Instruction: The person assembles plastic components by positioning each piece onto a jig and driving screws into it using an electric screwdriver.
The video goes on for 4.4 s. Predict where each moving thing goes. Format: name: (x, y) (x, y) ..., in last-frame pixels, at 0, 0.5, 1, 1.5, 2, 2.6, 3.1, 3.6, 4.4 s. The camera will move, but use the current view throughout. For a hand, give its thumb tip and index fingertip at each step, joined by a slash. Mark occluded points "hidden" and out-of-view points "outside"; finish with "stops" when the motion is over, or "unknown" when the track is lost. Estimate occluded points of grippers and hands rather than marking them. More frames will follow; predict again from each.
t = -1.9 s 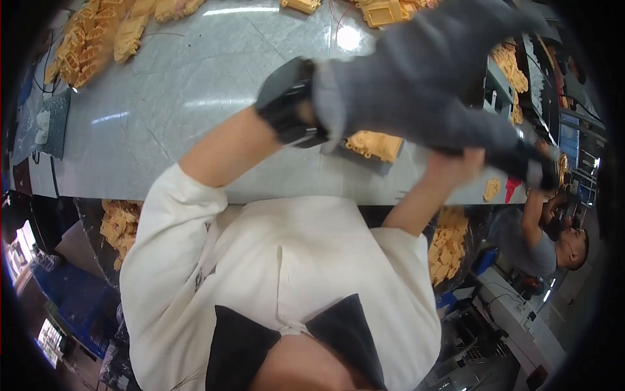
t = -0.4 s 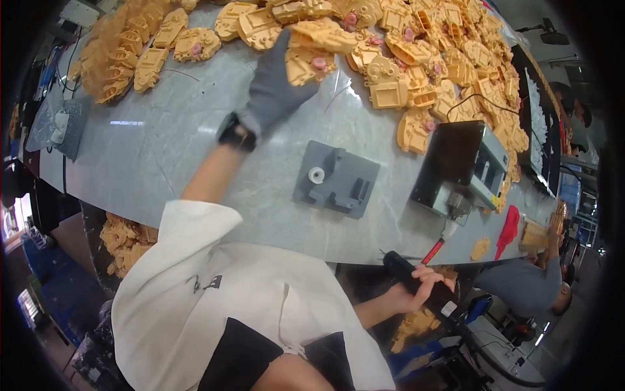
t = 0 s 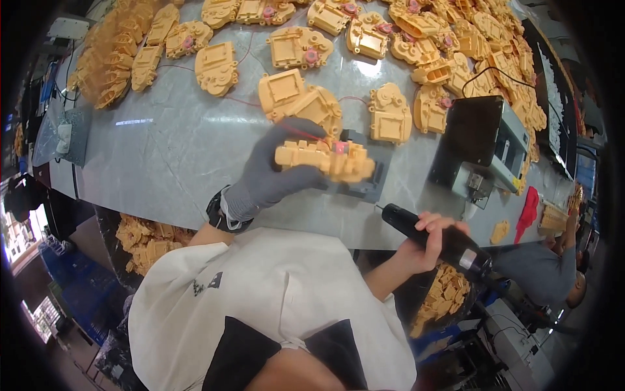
black electric screwdriver: (439, 240) (445, 247) (527, 256) (458, 262) (440, 252) (441, 259) (513, 247) (415, 267) (412, 251)
tan plastic gearbox housing: (324, 159) (343, 163) (357, 166) (365, 175) (365, 176) (365, 175) (361, 175) (374, 177) (374, 177)
left hand: (318, 177)/(316, 132) (376, 195)/(414, 159) (337, 209)/(354, 165) (347, 199)/(360, 160) (345, 200)/(360, 162) (344, 201)/(357, 161) (335, 193)/(351, 154) (348, 196)/(365, 156) (350, 198)/(367, 157)
right hand: (437, 232)/(461, 219) (442, 236)/(467, 224) (538, 236)/(551, 236) (451, 258)/(494, 242) (427, 241)/(463, 232) (432, 257)/(479, 231) (512, 226)/(532, 222) (404, 267)/(454, 252) (395, 242)/(440, 226)

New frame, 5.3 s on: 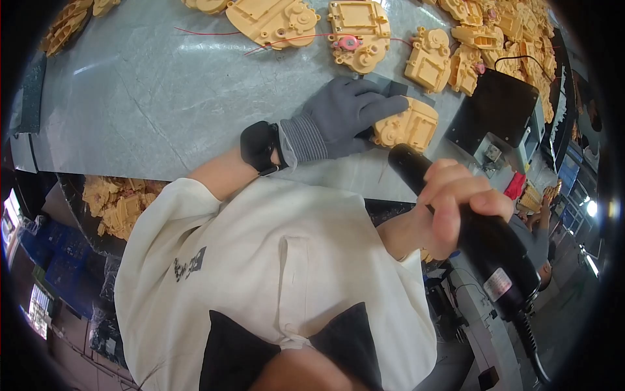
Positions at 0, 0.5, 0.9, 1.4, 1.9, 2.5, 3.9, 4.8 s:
black electric screwdriver: (471, 225) (495, 254) (526, 218) (507, 221) (520, 172) (519, 163) (483, 226) (473, 210)
tan plastic gearbox housing: (207, 3) (207, 3) (207, 3) (207, 3) (207, 3) (207, 3) (207, 3) (180, 51)
left hand: (372, 145)/(404, 102) (370, 137)/(406, 100) (360, 142)/(397, 102) (370, 146)/(396, 92) (372, 144)/(395, 94) unknown
right hand: (447, 205)/(485, 198) (502, 264)/(531, 254) (533, 200)/(544, 206) (505, 207)/(543, 202) (509, 145)/(542, 128) (489, 115)/(524, 117) (504, 227)/(514, 219) (484, 207)/(497, 199)

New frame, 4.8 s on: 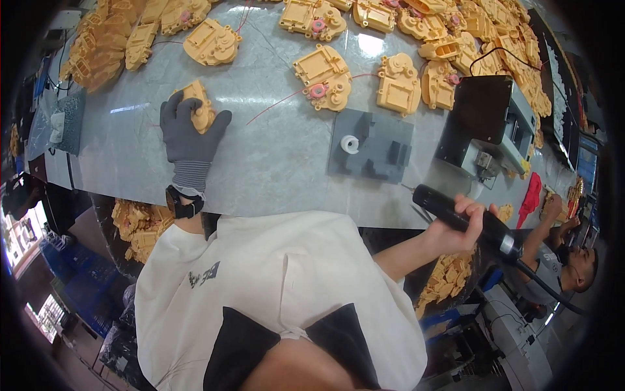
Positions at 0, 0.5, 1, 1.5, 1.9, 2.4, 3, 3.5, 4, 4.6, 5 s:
black electric screwdriver: (469, 221) (466, 197) (463, 200) (506, 262) (532, 210) (530, 243) (529, 213) (472, 236) (470, 228) (466, 223) (460, 225)
tan plastic gearbox housing: (196, 106) (347, 164) (384, 152) (378, 148) (369, 145) (378, 148) (376, 149) (381, 153) stops
left hand: (223, 117)/(198, 96) (336, 190)/(363, 168) (378, 192)/(414, 151) (379, 176)/(396, 139) (354, 170)/(363, 131) (358, 173)/(375, 134) (355, 175)/(374, 134) (360, 175)/(379, 137) stops
right hand: (479, 214)/(494, 204) (471, 184)/(489, 178) (465, 185)/(483, 178) (523, 261)/(537, 256) (536, 189)/(549, 191) (537, 225)/(553, 229) (528, 193)/(543, 194) (466, 226)/(505, 213) (460, 214)/(498, 199) (447, 201)/(481, 199) (444, 211)/(485, 196)

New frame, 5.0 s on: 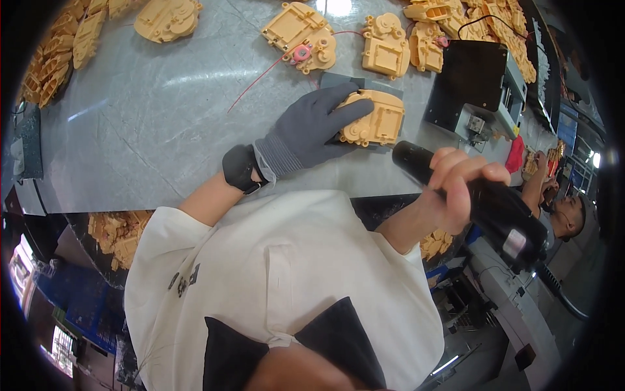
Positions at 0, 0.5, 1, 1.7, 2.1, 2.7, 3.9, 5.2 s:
black electric screwdriver: (473, 198) (472, 191) (533, 170) (454, 219) (452, 207) (445, 197) (492, 193) (484, 115)
left hand: (349, 146)/(367, 103) (352, 144)/(371, 102) (345, 142)/(369, 103) (348, 143)/(370, 97) (349, 143)/(369, 99) (347, 145)/(370, 98) (351, 142)/(360, 90) (352, 145)/(363, 92)
right hand: (455, 183)/(496, 169) (452, 174)/(487, 167) (532, 149)/(546, 155) (434, 210)/(485, 201) (430, 194)/(477, 182) (408, 180)/(453, 163) (476, 175)/(523, 160) (455, 86)/(485, 66)

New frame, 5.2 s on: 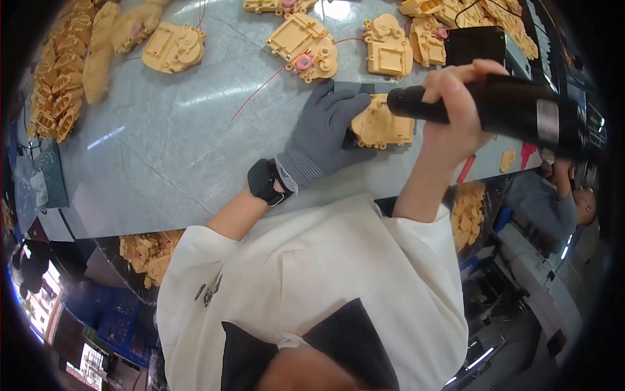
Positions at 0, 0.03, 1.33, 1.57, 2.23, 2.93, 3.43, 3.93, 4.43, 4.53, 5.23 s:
black electric screwdriver: (488, 108) (494, 107) (493, 218) (484, 187) (481, 177) (480, 182) (548, 184) (523, 212) (516, 205) (511, 196) (503, 199)
tan plastic gearbox housing: (303, 47) (303, 47) (288, 30) (326, 62) (414, 130) (399, 130) (396, 125) (384, 122) stops
left hand: (368, 149)/(371, 97) (369, 150)/(372, 96) (316, 62)/(324, 29) (336, 86)/(333, 50) (404, 142)/(429, 111) (379, 153)/(417, 114) (397, 146)/(415, 96) (369, 146)/(378, 95) (365, 148)/(375, 97) (366, 148)/(376, 98) (385, 165)/(406, 116)
right hand: (457, 83)/(483, 57) (467, 83)/(489, 56) (500, 208)/(515, 200) (490, 174)/(504, 167) (475, 159)/(492, 151) (479, 165)/(494, 158) (553, 160)/(563, 166) (526, 198)/(548, 188) (517, 182)/(530, 186) (512, 177)/(523, 183) (505, 180)/(515, 185)

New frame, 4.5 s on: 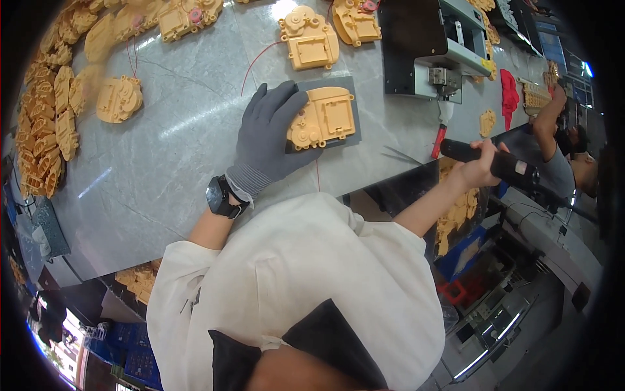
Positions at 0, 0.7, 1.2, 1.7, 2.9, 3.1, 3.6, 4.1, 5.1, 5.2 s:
black electric screwdriver: (493, 162) (486, 168) (500, 207) (496, 204) (468, 181) (463, 178) (447, 154) (413, 110) (399, 75) (392, 80)
left hand: (313, 147)/(306, 95) (330, 160)/(326, 106) (398, 157)/(397, 151) (407, 182)/(406, 164) (346, 179)/(340, 167) (343, 179)/(338, 167) (314, 147)/(295, 95) (314, 148)/(299, 97) stops
right hand: (489, 141)/(504, 145) (483, 146)/(497, 150) (509, 191)/(521, 190) (508, 195)/(521, 188) (502, 198)/(522, 160) (497, 195)/(516, 153) (455, 143)/(491, 93) (386, 82)/(426, 37) (341, 63)/(389, 22) (333, 71)/(380, 28)

